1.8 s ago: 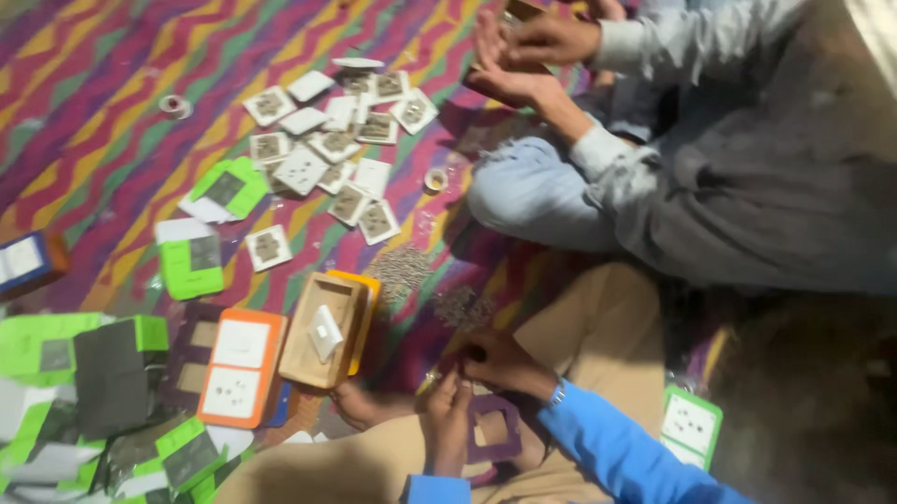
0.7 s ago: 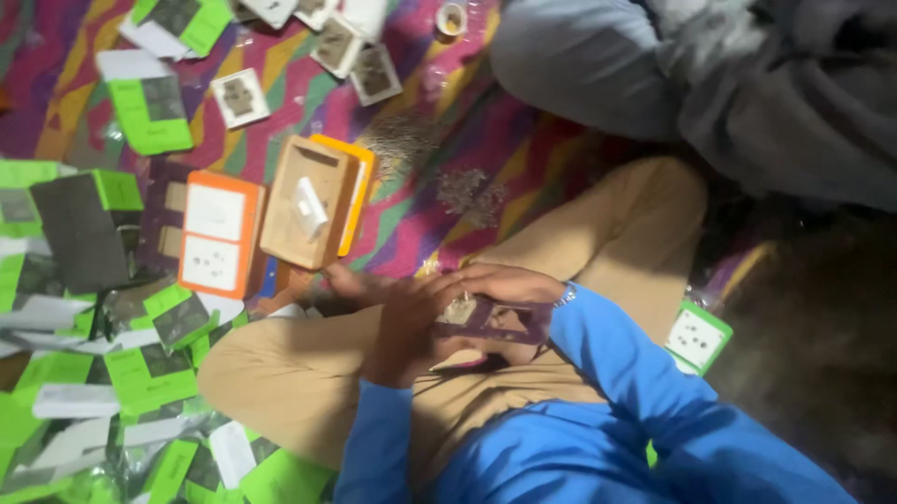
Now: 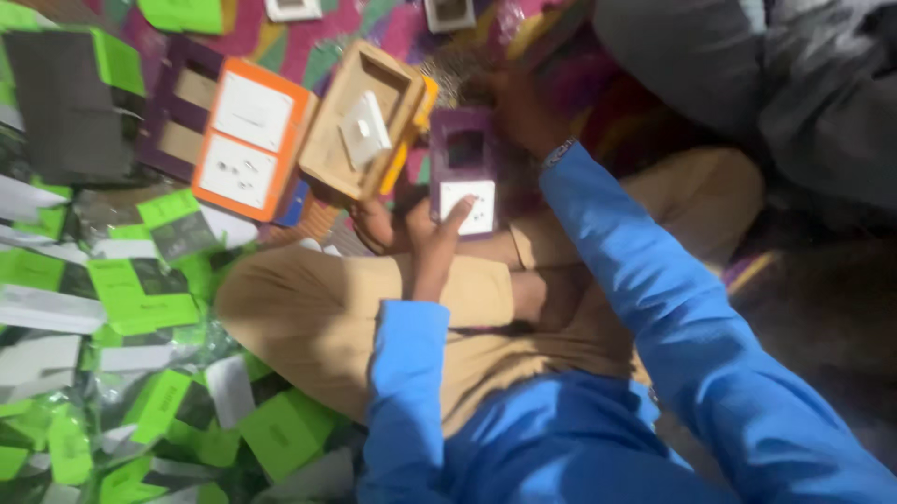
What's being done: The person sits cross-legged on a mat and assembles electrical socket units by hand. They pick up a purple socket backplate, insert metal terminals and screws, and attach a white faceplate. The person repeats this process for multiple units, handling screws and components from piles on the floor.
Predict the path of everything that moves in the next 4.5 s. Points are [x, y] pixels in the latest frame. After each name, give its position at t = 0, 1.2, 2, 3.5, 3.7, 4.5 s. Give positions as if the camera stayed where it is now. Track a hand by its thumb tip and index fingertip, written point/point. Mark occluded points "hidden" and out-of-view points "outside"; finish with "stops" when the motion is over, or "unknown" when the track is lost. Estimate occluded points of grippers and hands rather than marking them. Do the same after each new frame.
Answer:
purple socket backplate: [464, 171] [488, 182] [512, 189] [503, 185] [503, 184] [515, 183]
white socket module: [467, 206] [486, 219] [497, 230] [490, 233] [490, 231] [496, 228]
left hand: [472, 201]/[470, 194] [489, 216]/[471, 183] [508, 232]/[498, 199] [505, 235]/[493, 202] [504, 235]/[495, 202] [496, 243]/[487, 192]
right hand: [475, 87]/[474, 92] [530, 198]/[528, 193] [505, 218]/[507, 206] [492, 220]/[500, 211] [494, 219]/[504, 211] [501, 226]/[508, 214]

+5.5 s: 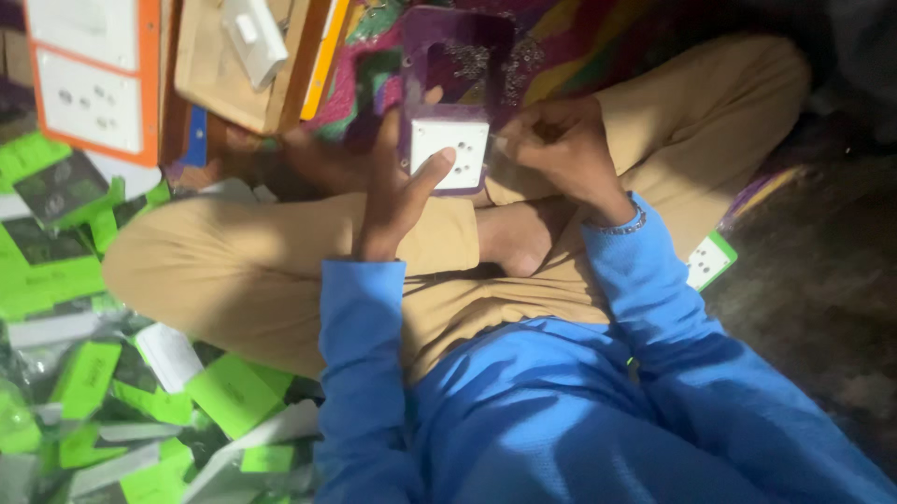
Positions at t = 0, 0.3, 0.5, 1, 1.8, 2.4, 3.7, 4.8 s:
purple socket backplate: [454, 101] [440, 105] [436, 107] [442, 112] [442, 111] [438, 111] [433, 85] [454, 85]
white socket module: [448, 153] [441, 156] [437, 157] [440, 162] [438, 158] [433, 157] [419, 119] [434, 129]
left hand: [449, 153]/[426, 94] [446, 155]/[423, 100] [441, 157]/[418, 106] [443, 163]/[420, 113] [441, 159]/[416, 104] [440, 152]/[411, 99] [395, 124]/[393, 83] [414, 131]/[425, 93]
right hand: [505, 140]/[508, 136] [502, 150]/[500, 142] [500, 151]/[498, 145] [493, 151]/[493, 149] [476, 141]/[486, 86] [472, 144]/[468, 121] [480, 53]/[477, 43] [450, 113]/[449, 97]

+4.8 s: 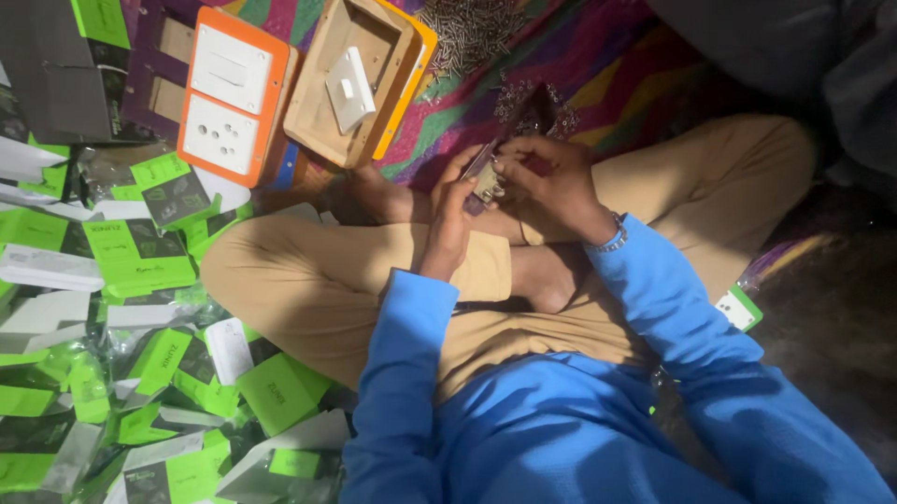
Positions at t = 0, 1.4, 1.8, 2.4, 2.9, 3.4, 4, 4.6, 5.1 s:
left hand: [469, 178]/[481, 147] [489, 183]/[493, 151] [487, 185]/[492, 155] [486, 184]/[495, 154] [488, 184]/[494, 155] [481, 180]/[490, 150] [482, 179]/[488, 151] [485, 178]/[490, 152] [489, 181]/[490, 152]

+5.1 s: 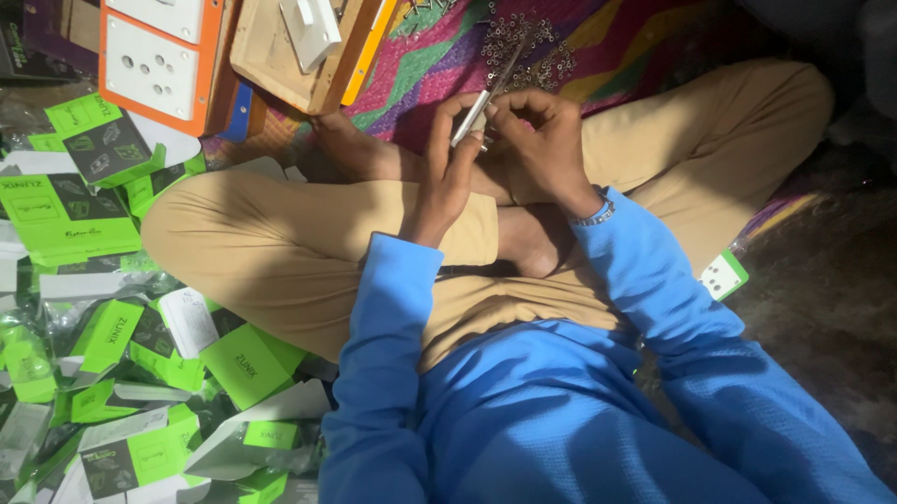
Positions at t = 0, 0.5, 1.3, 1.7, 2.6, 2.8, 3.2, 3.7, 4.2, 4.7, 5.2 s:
purple socket backplate: [493, 87] [495, 87] [494, 87] [497, 85] [504, 85] [507, 84] [507, 89] [501, 83] [502, 79] [501, 86] [517, 128]
white socket module: [474, 120] [475, 122] [478, 130] [478, 121] [484, 128] [486, 128] [486, 129] [483, 125] [480, 126] [480, 121] [508, 151]
left hand: [478, 135]/[479, 101] [475, 135]/[478, 102] [463, 130]/[471, 97] [475, 138]/[479, 105] [471, 134]/[486, 104] [473, 134]/[488, 108] [472, 136]/[481, 105] [471, 132]/[473, 98] [471, 129]/[482, 97] [471, 138]/[483, 100] [506, 170]/[510, 138]
right hand: [494, 110]/[490, 108] [494, 110]/[489, 107] [496, 106]/[493, 106] [498, 107]/[495, 109] [507, 106]/[531, 73] [515, 100]/[534, 74] [519, 89]/[536, 70] [511, 93]/[525, 72] [502, 100]/[521, 68] [506, 98]/[524, 67] outside

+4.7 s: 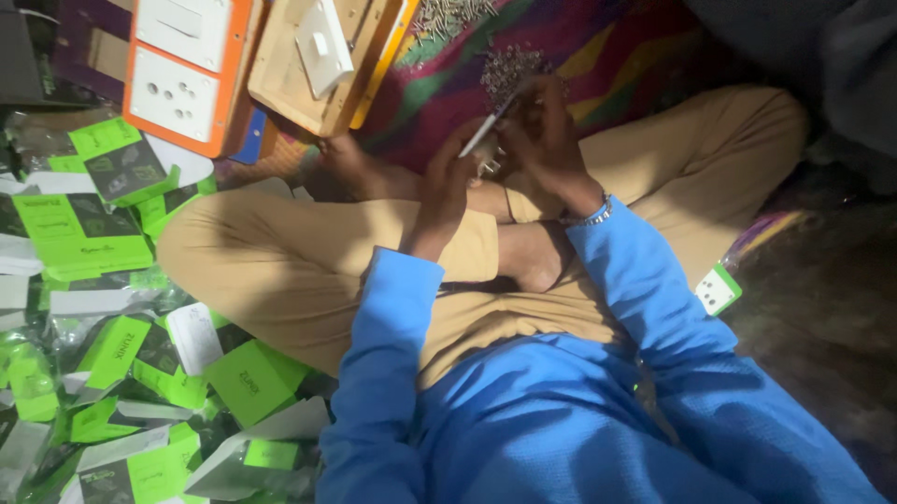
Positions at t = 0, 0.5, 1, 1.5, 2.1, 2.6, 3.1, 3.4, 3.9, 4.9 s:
purple socket backplate: [502, 112] [517, 151] [534, 145] [505, 125] [511, 120] [525, 126] [523, 119] [523, 113] [512, 127] [462, 103]
white socket module: [482, 144] [509, 173] [509, 173] [488, 160] [491, 155] [505, 166] [503, 171] [505, 170] [502, 165] [450, 151]
left hand: [473, 161]/[485, 125] [507, 190]/[511, 160] [531, 200]/[505, 134] [507, 184]/[468, 113] [512, 176]/[469, 116] [515, 196]/[493, 127] [513, 195]/[492, 125] [515, 194]/[493, 126] [516, 190]/[492, 123] [414, 143]/[465, 120]
right hand: [507, 124]/[523, 95] [484, 24]/[487, 3] outside outside [586, 99]/[580, 83] [525, 137]/[534, 129] [505, 150]/[508, 132] [508, 147]/[509, 134] [569, 101]/[574, 83] [534, 116]/[532, 110]

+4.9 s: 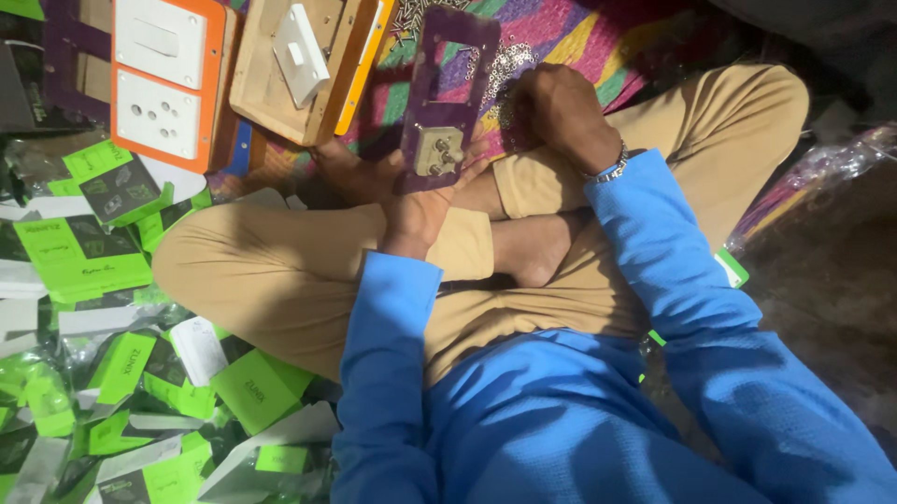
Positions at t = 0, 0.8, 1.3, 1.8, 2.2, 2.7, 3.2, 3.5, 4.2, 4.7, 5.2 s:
purple socket backplate: [448, 101] [461, 109] [466, 116] [449, 110] [451, 114] [450, 116] [439, 120] stops
white socket module: [439, 150] [448, 156] [454, 160] [441, 154] [444, 154] [444, 155] [431, 161] [431, 162] [424, 170] [425, 166] [423, 174]
left hand: [402, 145]/[453, 117] [406, 146]/[458, 118] [410, 154]/[469, 126] [397, 139]/[449, 124] [400, 142]/[450, 126] [394, 145]/[443, 125] [382, 150]/[427, 127] [380, 149]/[431, 136] [343, 143]/[411, 117] [339, 144]/[409, 111] [336, 151]/[407, 112]
right hand: [525, 108]/[523, 101] [497, 93]/[503, 91] [501, 97]/[505, 92] [490, 133]/[498, 123] [479, 142]/[485, 128] [478, 148]/[480, 135] [485, 165]/[474, 138] [498, 162]/[489, 156] [496, 170]/[460, 148] [500, 171]/[459, 126] [484, 185]/[451, 150]

